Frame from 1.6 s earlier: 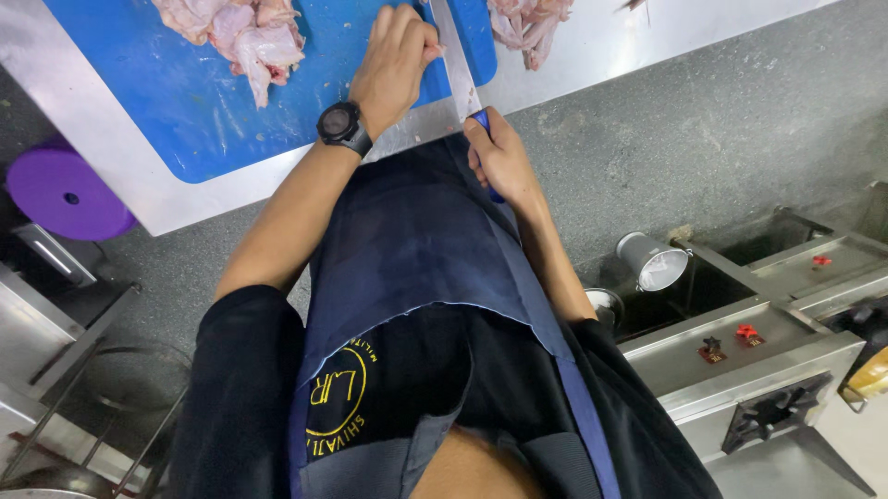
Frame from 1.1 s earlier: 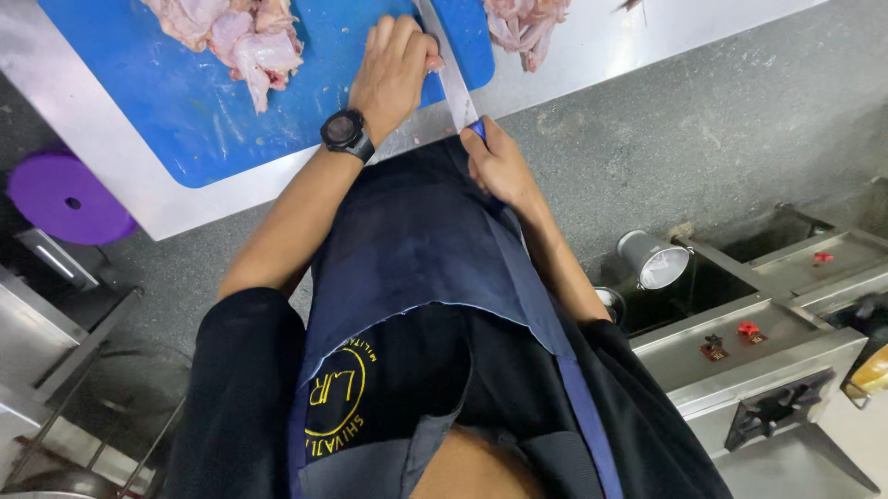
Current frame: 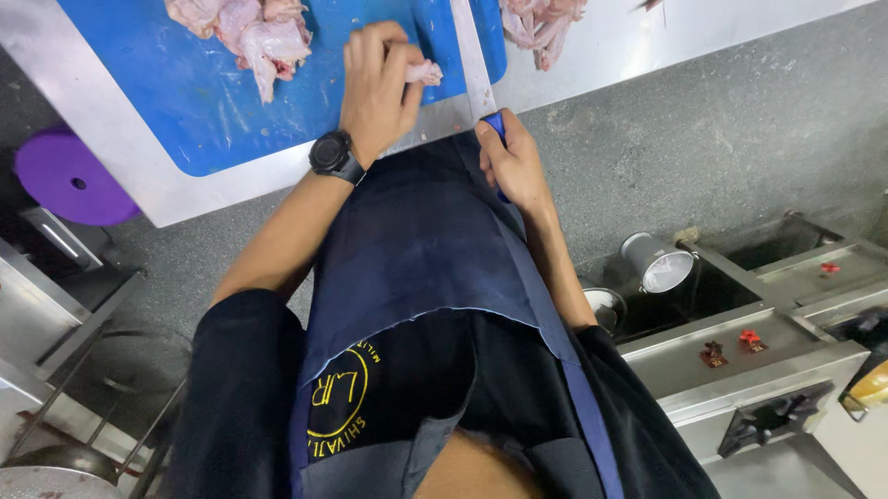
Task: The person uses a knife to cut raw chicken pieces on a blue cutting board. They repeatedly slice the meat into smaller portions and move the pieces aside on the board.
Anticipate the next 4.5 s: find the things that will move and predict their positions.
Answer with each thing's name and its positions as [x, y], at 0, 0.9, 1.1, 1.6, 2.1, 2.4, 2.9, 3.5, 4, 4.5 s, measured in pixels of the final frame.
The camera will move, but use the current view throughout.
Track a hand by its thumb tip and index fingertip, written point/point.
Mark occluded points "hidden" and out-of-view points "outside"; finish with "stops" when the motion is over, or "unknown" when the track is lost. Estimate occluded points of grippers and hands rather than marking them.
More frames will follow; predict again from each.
blue-handled knife: [476, 76] [447, 92] [437, 67] [446, 107] [453, 81] [460, 70] [436, 80] [435, 80] [457, 105] [474, 75]
raw chicken drumette: [419, 72] [415, 61] [414, 52] [414, 63] [395, 32] [403, 46] [405, 57] [406, 53] [393, 34] [426, 46]
left hand: [425, 81]/[414, 66] [415, 54]/[408, 52] [417, 55]/[409, 52] [419, 60]/[411, 58] [405, 50]/[394, 43] [411, 59]/[395, 26] [406, 62]/[398, 47] [406, 65]/[402, 51] [395, 48]/[391, 36] [429, 45]/[428, 36]
right hand: [481, 123]/[483, 136] [456, 134]/[477, 129] [450, 121]/[470, 111] [452, 131]/[458, 142] [479, 140]/[482, 151] [475, 132]/[478, 143] [456, 143]/[469, 141] [441, 131]/[459, 123] [483, 162]/[490, 169] [480, 134]/[482, 145]

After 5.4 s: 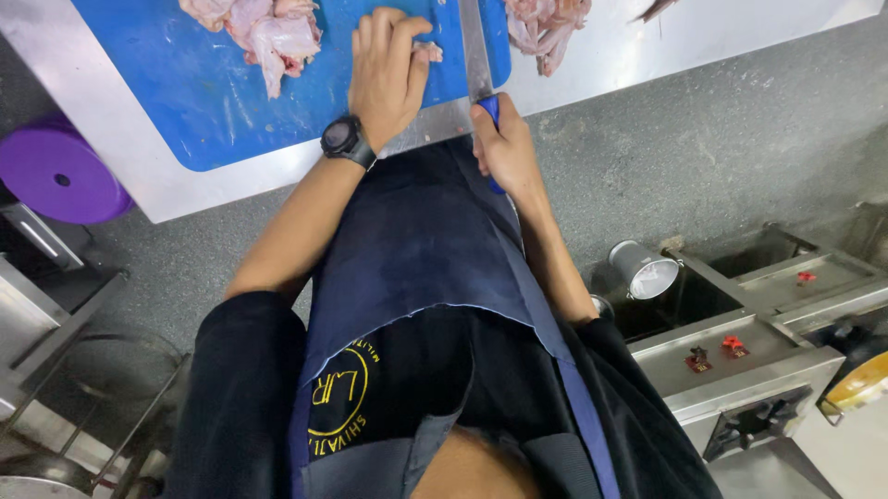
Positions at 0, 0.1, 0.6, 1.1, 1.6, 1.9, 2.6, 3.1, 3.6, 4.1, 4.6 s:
blue-handled knife: [476, 55] [480, 68] [463, 79] [444, 53] [439, 72] [433, 68] [442, 68] [452, 67] [480, 50] [517, 64] [614, 97]
raw chicken drumette: [426, 53] [430, 58] [431, 57] [429, 58] [424, 64] [424, 65] [401, 68] [399, 88] [225, 52] [120, 16] [120, 16]
left hand: [421, 58]/[423, 35] [426, 75]/[434, 45] [435, 50]/[425, 48] [433, 52]/[426, 50] [429, 54]/[422, 49] [429, 58]/[422, 54] [413, 86]/[403, 82] [405, 91]/[400, 74] [259, 57]/[250, 34] [386, 6]/outside outside
right hand: [472, 111]/[476, 120] [478, 122]/[481, 134] [467, 132]/[470, 144] [447, 108]/[456, 120] [446, 119]/[458, 128] [439, 119]/[451, 129] [452, 122]/[459, 130] [458, 121]/[465, 133] [475, 113]/[480, 125] [503, 128]/[503, 140] [580, 148]/[574, 156]

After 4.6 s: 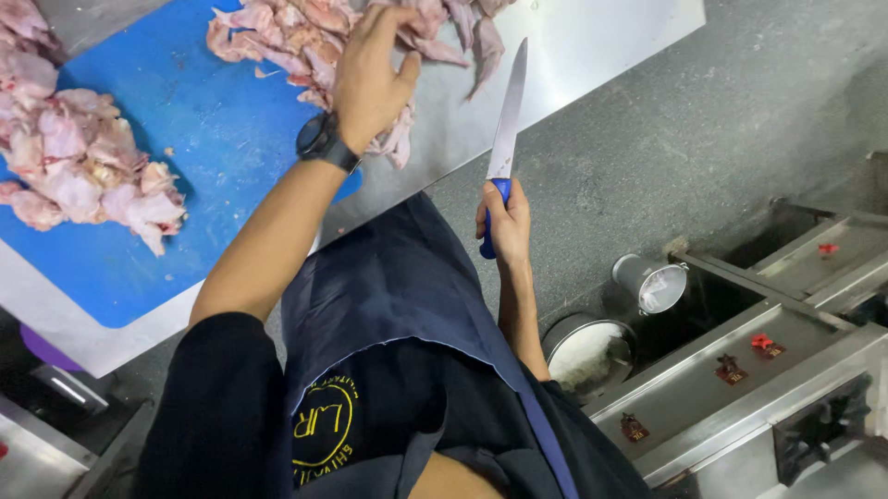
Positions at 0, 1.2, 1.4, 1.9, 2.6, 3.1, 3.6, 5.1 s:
blue-handled knife: [505, 136] [384, 121] [392, 117] [413, 114] [387, 152] [367, 138] [385, 146] [393, 148]
meaty raw chicken wing piece: hidden [336, 159] [349, 155] [344, 127] [340, 124] [347, 125] [356, 125] [349, 133]
left hand: [409, 55]/[407, 16] [309, 137]/[307, 128] [330, 156]/[323, 129] [372, 209]/[371, 194] [358, 178]/[344, 160] [353, 165]/[345, 156] [356, 162]/[349, 157] [353, 149]/[348, 136]
right hand: [491, 185]/[489, 192] [390, 176]/[396, 182] [395, 173]/[401, 180] [411, 171]/[415, 179] [409, 199]/[422, 189] [389, 175]/[405, 165] [406, 186]/[424, 169] [411, 192]/[426, 180]

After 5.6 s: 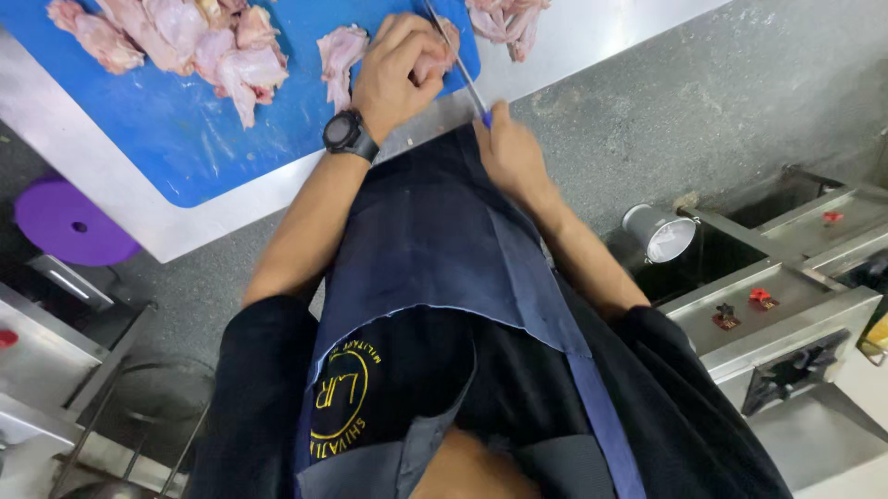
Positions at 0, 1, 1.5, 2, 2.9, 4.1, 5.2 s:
blue-handled knife: [465, 75] [484, 59] [486, 61] [428, 86] [400, 66] [500, 81] [434, 73]
meaty raw chicken wing piece: [434, 53] [408, 58] [401, 53] [387, 68] [397, 72] hidden [433, 75]
left hand: [433, 72]/[432, 60] [431, 75]/[408, 29] [385, 21]/[374, 16] [389, 69]/[367, 55] [389, 78]/[383, 72] unknown
right hand: [465, 110]/[486, 97] [482, 110]/[486, 112] [481, 118]/[486, 128] [446, 144]/[452, 145] [415, 122]/[432, 109] [499, 150]/[503, 163] [453, 119]/[471, 105]

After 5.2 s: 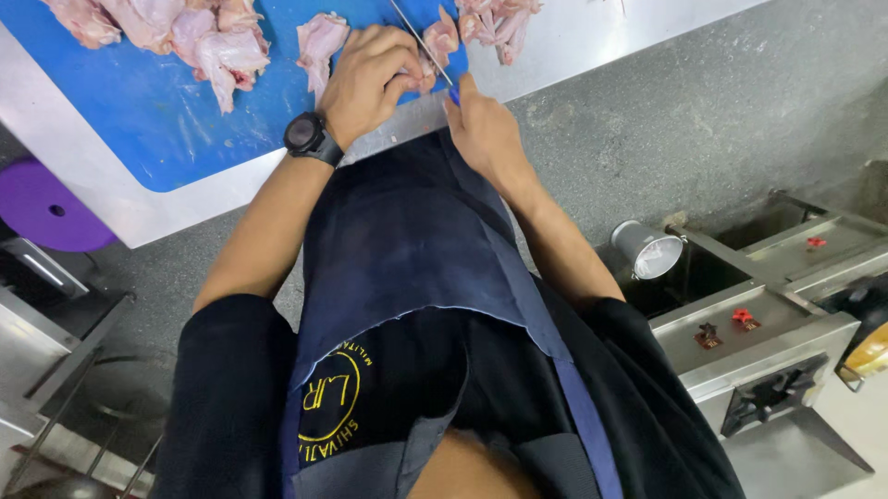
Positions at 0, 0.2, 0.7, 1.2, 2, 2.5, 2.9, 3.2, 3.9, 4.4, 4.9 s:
blue-handled knife: [433, 58] [452, 94] [451, 29] [472, 43] [441, 97] [468, 91] [497, 29] [462, 63] [454, 67] [428, 41] [433, 79]
meaty raw chicken wing piece: [431, 58] [426, 77] [405, 62] [408, 53] [412, 67] [405, 50] [400, 90] [409, 35] [415, 54] [414, 50] [418, 62]
left hand: [415, 77]/[411, 71] [413, 69]/[408, 66] [402, 91]/[397, 83] [432, 63]/[405, 36] [416, 62]/[408, 57] [402, 52]/[403, 32] [411, 93]/[397, 78] [412, 63]/[396, 31] [416, 52]/[407, 49] stops
right hand: [451, 106]/[469, 94] [462, 136]/[480, 124] [456, 70]/[470, 70] [472, 91]/[484, 92] [447, 129]/[466, 118] [487, 141]/[501, 142] [495, 84]/[501, 95] [475, 122]/[476, 132] [463, 125]/[461, 129] [440, 108]/[459, 102] [444, 123]/[459, 113]

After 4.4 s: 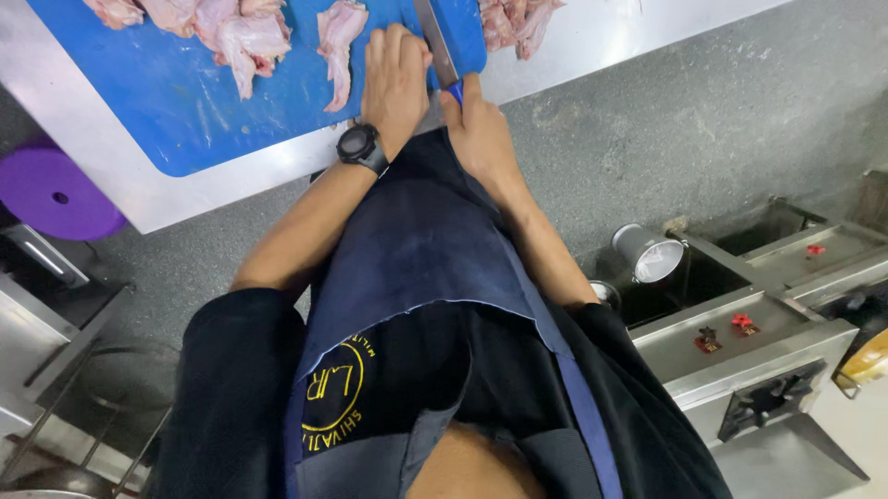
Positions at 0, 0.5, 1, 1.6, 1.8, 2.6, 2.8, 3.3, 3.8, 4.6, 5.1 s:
blue-handled knife: [438, 50] [443, 86] [465, 72] [461, 66] [469, 68] [449, 57] [448, 70] [455, 99] [439, 78] [476, 73] [464, 78]
meaty raw chicken wing piece: [425, 58] [428, 69] [405, 17] [433, 32] [435, 39] [431, 41] [428, 42] [433, 49] [431, 51] [441, 56] [437, 65]
left hand: [427, 66]/[424, 62] [427, 62]/[423, 61] [416, 44]/[412, 35] [436, 26]/[426, 23] [436, 37]/[428, 24] [429, 37]/[424, 35] [426, 35]/[422, 36] [426, 40]/[422, 37] [433, 51]/[427, 47] [438, 68]/[436, 44] [438, 70]/[431, 57]
right hand: [449, 115]/[466, 109] [452, 129]/[466, 120] [471, 126]/[474, 135] [472, 124]/[473, 136] [472, 123]/[474, 135] [453, 100]/[457, 113] [457, 111]/[461, 125] [458, 127]/[460, 132] [450, 119]/[455, 132] [479, 125]/[485, 137] [476, 130]/[485, 105]

